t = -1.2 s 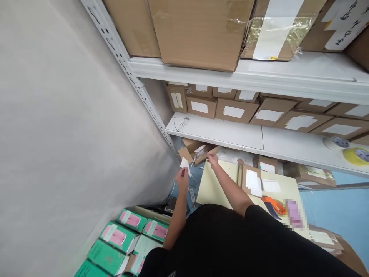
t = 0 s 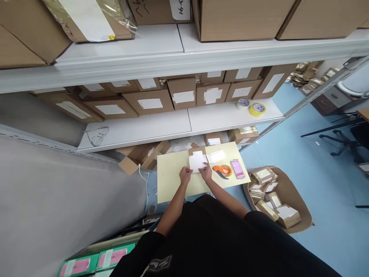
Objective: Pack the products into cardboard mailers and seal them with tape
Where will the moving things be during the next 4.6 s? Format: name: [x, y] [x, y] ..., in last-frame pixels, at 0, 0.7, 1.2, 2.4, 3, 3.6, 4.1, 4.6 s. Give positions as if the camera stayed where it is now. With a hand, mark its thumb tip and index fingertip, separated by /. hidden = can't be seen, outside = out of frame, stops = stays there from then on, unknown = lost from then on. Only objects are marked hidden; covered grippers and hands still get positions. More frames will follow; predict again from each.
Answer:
white shipping label: [197, 162] [198, 162] [198, 162] [183, 160] [205, 156] [285, 187] hidden hidden
small cardboard mailer: [198, 158] [199, 158] [198, 159] [183, 160] [205, 155] [285, 188] [304, 203] [303, 186]
left hand: [192, 170]/[189, 171] [193, 171]/[191, 170] [193, 171]/[192, 170] [184, 168]/[181, 162] [199, 167]/[197, 153] [277, 191]/[274, 178] [302, 194]/[292, 179] [288, 178]/[283, 171]
right hand: [199, 168]/[201, 165] [201, 169]/[202, 166] [201, 170]/[202, 166] [189, 169]/[190, 165] [206, 171]/[210, 162] [281, 202]/[284, 196] [325, 219]/[328, 218] [318, 194]/[320, 188]

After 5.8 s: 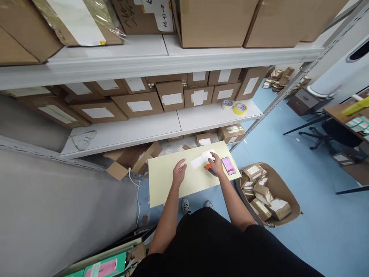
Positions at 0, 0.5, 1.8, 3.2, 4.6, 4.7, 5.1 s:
orange and blue tape dispenser: [210, 168] [213, 167] [205, 157] [186, 166] [185, 154] [189, 151] [205, 130]
left hand: [186, 163]/[186, 159] [198, 175]/[197, 174] [188, 158]/[188, 154] [180, 172]/[182, 174] [163, 152]/[164, 148] [166, 148]/[158, 139] [179, 139]/[170, 128]
right hand: [209, 159]/[209, 152] [212, 171]/[213, 169] [204, 168]/[207, 161] [187, 175]/[191, 167] [188, 162]/[189, 151] [192, 158]/[193, 148] [207, 136]/[206, 127]

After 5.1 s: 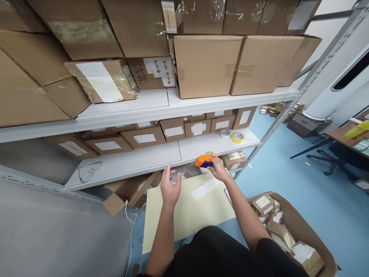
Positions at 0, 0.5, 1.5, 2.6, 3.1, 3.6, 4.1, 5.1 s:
orange and blue tape dispenser: [205, 161] [202, 148] [206, 147] stops
green product box: hidden hidden outside outside outside outside outside [118, 256]
left hand: [178, 173]/[170, 162] [188, 173]/[181, 163] [177, 217]/[168, 208] unknown
right hand: [207, 167]/[206, 158] [205, 152]/[202, 146] [190, 200]/[184, 193] outside outside outside outside [134, 267]/[127, 247]

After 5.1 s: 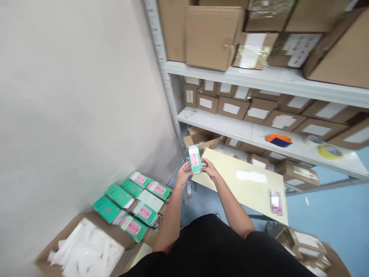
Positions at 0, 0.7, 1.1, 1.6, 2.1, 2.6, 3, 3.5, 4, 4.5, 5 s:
green product box: [195, 159] [230, 164] [227, 166] [226, 159] stops
left hand: [195, 172]/[190, 162] [228, 172]/[227, 166] [224, 175]/[224, 171] [224, 161]/[224, 160] [224, 162]/[229, 158] [224, 160]/[226, 158] [222, 164]/[226, 158] [223, 164]/[227, 159] [225, 162]/[226, 160] [220, 156]/[222, 149] [225, 160]/[225, 159]
right hand: [201, 170]/[199, 159] [233, 173]/[233, 166] [228, 174]/[229, 172] [227, 160]/[230, 160] [228, 162]/[231, 160] [225, 165]/[230, 158] [222, 166]/[229, 160] [224, 168]/[226, 163] [225, 168]/[226, 163] [226, 166]/[229, 162] [225, 164]/[228, 163]

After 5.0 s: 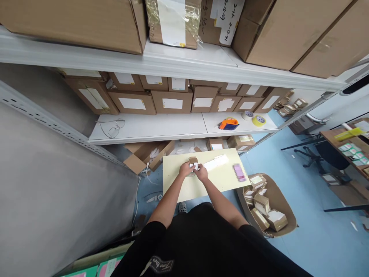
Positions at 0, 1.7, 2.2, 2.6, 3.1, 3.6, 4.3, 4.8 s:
green product box: [193, 165] [193, 170] [192, 171] [196, 175] stops
pink tumbler: hidden [193, 169] [206, 162] [210, 164] [224, 167] [228, 165] [226, 160] [204, 159]
left hand: [193, 166]/[192, 164] [195, 176]/[194, 164] [197, 179]/[189, 159] [216, 169]/[205, 153] [231, 166]/[219, 154] [234, 162]/[214, 144] [230, 156]/[216, 139] [208, 153]/[198, 141]
right hand: [194, 170]/[196, 166] [193, 173]/[195, 167] [206, 160]/[209, 153] [210, 158]/[216, 154] [227, 181]/[225, 154] [232, 181]/[230, 153] [227, 174]/[227, 150] [208, 171]/[205, 155]

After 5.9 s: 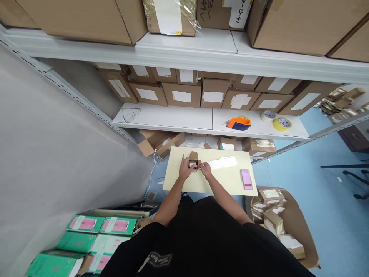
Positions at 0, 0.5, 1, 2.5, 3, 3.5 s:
green product box: [194, 163] [193, 162] [193, 167] [177, 154] [172, 151] [172, 151]
left hand: [194, 163]/[189, 158] [190, 162]/[191, 156] [189, 169]/[192, 164] unknown
right hand: [199, 162]/[201, 166] [196, 168]/[195, 165] [197, 167]/[198, 165] [176, 156]/[178, 152] [209, 148]/[211, 142] [237, 126]/[238, 117]

